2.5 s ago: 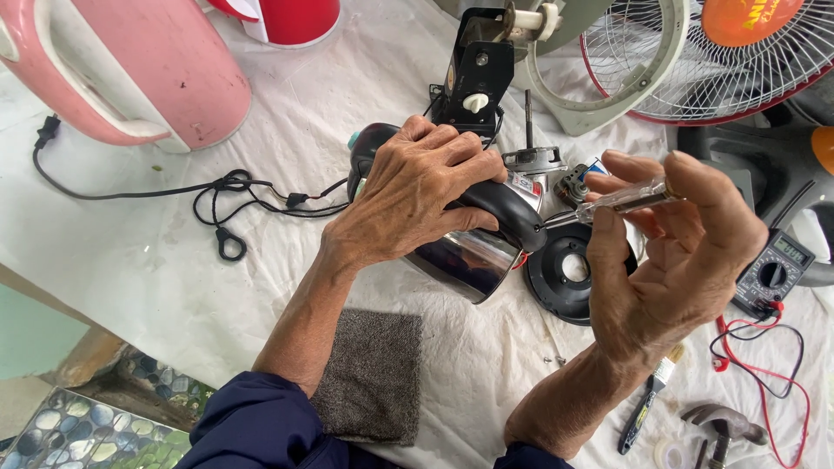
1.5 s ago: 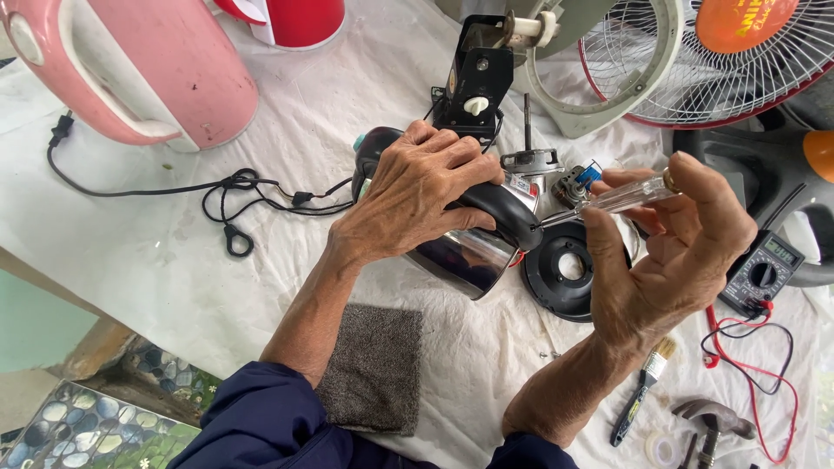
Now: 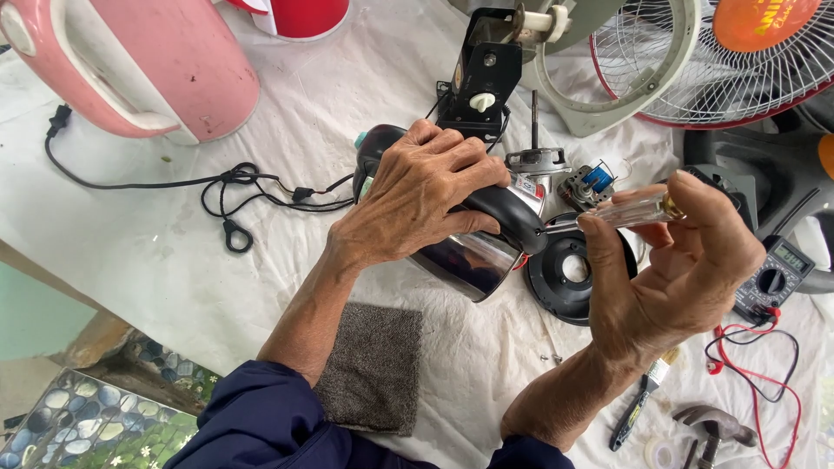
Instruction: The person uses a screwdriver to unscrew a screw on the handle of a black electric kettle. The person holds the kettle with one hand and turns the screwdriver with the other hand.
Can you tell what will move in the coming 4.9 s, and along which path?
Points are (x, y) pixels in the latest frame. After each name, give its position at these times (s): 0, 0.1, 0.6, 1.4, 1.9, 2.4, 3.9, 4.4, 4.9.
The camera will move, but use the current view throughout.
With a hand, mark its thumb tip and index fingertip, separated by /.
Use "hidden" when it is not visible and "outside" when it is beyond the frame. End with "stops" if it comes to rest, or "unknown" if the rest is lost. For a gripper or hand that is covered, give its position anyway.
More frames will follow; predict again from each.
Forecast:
clear-handled screwdriver: (612, 216) (608, 216) (615, 216) (613, 218) (614, 212) (612, 215) (595, 214) stops
right hand: (590, 207)/(684, 194) (597, 216)/(674, 197) (599, 210)/(682, 195) (586, 210)/(681, 196) (593, 200)/(689, 187) (591, 209)/(672, 196) (579, 214)/(647, 187) (575, 215)/(642, 185) (572, 216)/(638, 185)

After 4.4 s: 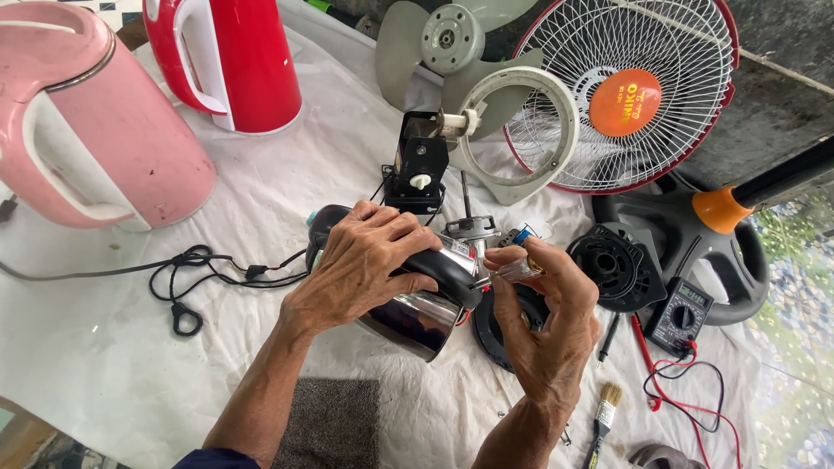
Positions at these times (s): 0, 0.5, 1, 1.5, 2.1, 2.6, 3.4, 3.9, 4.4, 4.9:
right hand: (497, 274)/(537, 247) (494, 275)/(534, 248) (496, 276)/(534, 250) (494, 276)/(531, 251) (490, 278)/(526, 250) (493, 277)/(527, 251) (486, 282)/(522, 256) (487, 278)/(525, 259) (484, 278)/(530, 268) (487, 280)/(530, 268)

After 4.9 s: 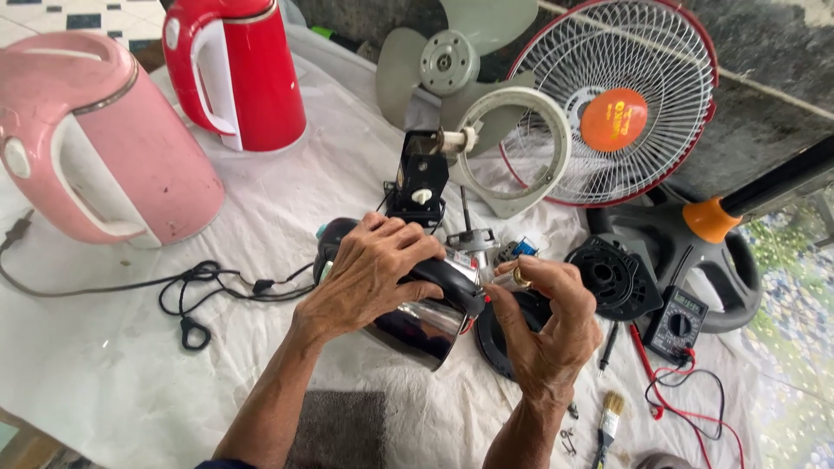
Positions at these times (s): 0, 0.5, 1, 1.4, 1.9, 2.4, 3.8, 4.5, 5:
clear-handled screwdriver: (506, 280) (489, 280) (499, 280) (508, 285) (518, 282) (518, 285) (523, 284) (516, 285) (512, 283)
right hand: (488, 289)/(527, 275) (473, 286)/(507, 264) (485, 283)/(527, 267) (492, 285)/(534, 273) (514, 281)/(554, 263) (512, 283)/(553, 268) (511, 282)/(554, 269) (501, 286)/(535, 265) (500, 285)/(532, 266)

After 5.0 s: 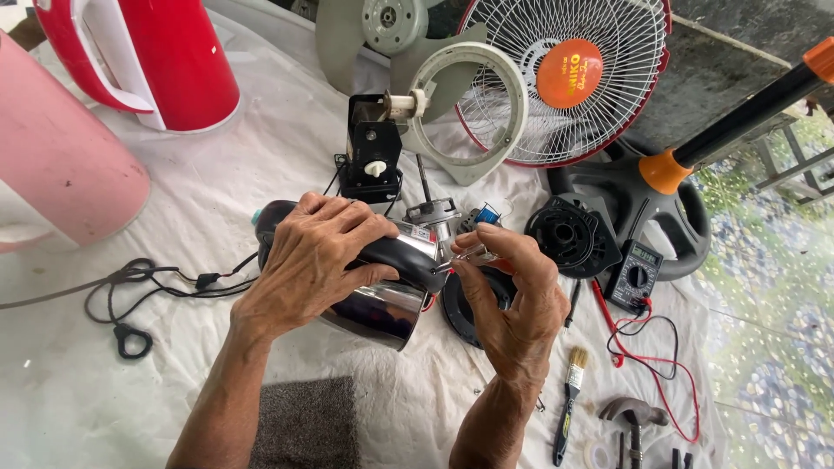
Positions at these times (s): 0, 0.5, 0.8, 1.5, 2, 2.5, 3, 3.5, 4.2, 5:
left hand: (403, 268)/(390, 237) (403, 267)/(390, 235) (403, 269)/(390, 235) (403, 270)/(390, 234) (404, 269)/(388, 236) (404, 269)/(390, 235) (406, 270)/(390, 236) (405, 270)/(389, 235) (402, 260)/(420, 242) (412, 271)/(415, 240)

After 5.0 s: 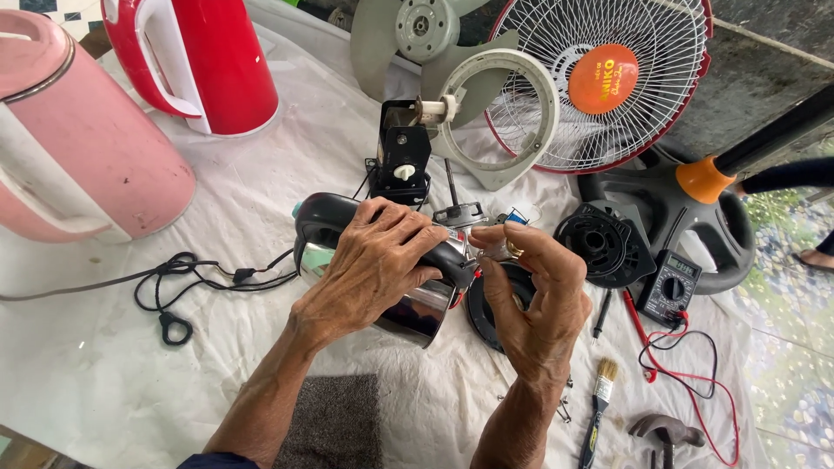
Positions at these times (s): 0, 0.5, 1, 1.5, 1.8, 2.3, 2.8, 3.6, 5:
clear-handled screwdriver: (495, 251) (513, 246) (511, 253) (505, 258) (504, 256) (465, 267) (498, 261) (503, 258) (505, 258)
left hand: (440, 269)/(444, 239) (442, 267)/(445, 238) (440, 276)/(438, 251) stops
right hand: (486, 258)/(519, 231) (514, 246)/(546, 222) (506, 253)/(548, 229) (498, 257)/(542, 244) (487, 252)/(547, 231) (462, 280)/(469, 242) (498, 270)/(544, 241) (482, 252)/(546, 239) (481, 247)/(544, 241)

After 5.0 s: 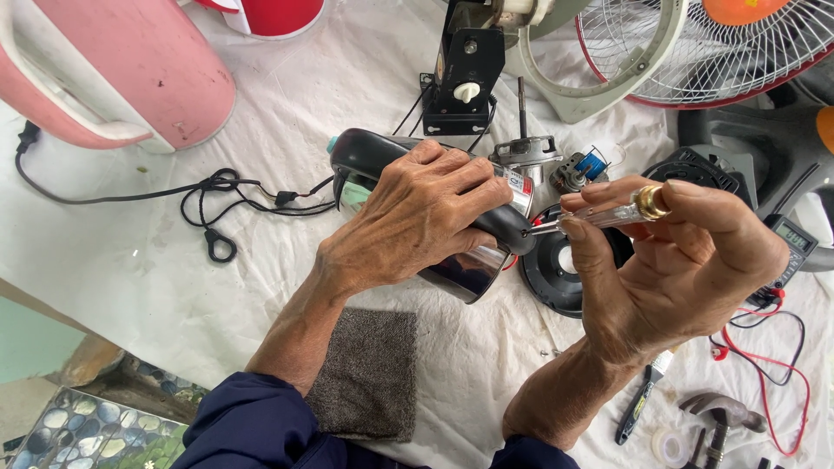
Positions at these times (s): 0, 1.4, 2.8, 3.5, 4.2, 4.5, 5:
clear-handled screwdriver: (601, 215) (574, 221) (587, 209) (582, 216) (586, 216) (581, 217) (588, 206)
right hand: (566, 197)/(669, 199) (541, 219)/(626, 200) (569, 201)/(650, 183) (563, 216)/(636, 185) (562, 209)/(654, 199) (566, 209)/(641, 192) (565, 214)/(634, 177)

